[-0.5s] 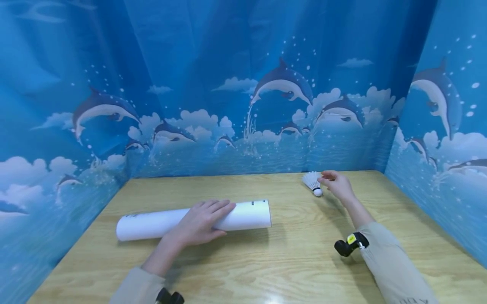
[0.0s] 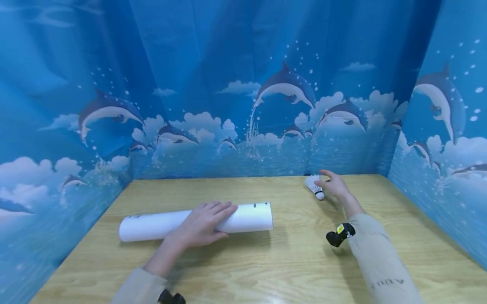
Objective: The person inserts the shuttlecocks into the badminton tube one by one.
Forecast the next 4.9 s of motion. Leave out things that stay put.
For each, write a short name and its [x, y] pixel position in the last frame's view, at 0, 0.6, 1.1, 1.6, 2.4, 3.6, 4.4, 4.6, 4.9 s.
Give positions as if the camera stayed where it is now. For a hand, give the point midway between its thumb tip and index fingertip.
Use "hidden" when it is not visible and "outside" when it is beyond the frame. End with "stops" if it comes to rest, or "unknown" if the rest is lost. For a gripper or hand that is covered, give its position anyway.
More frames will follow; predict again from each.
white shuttlecock: [315, 187] [314, 191] [315, 195] [310, 188] [303, 193] [274, 207] stops
right hand: [318, 176] [314, 182] [318, 186] [318, 186] [313, 192] [282, 209] [278, 212] stops

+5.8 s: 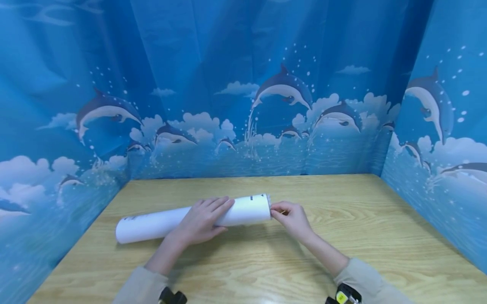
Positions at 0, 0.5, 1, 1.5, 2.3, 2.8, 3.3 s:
white badminton tube: [194, 220] [195, 219] [196, 219] [195, 219] [193, 218] [182, 219] hidden
right hand: [269, 212] [268, 214] [269, 216] [267, 216] [268, 213] [279, 210] unknown

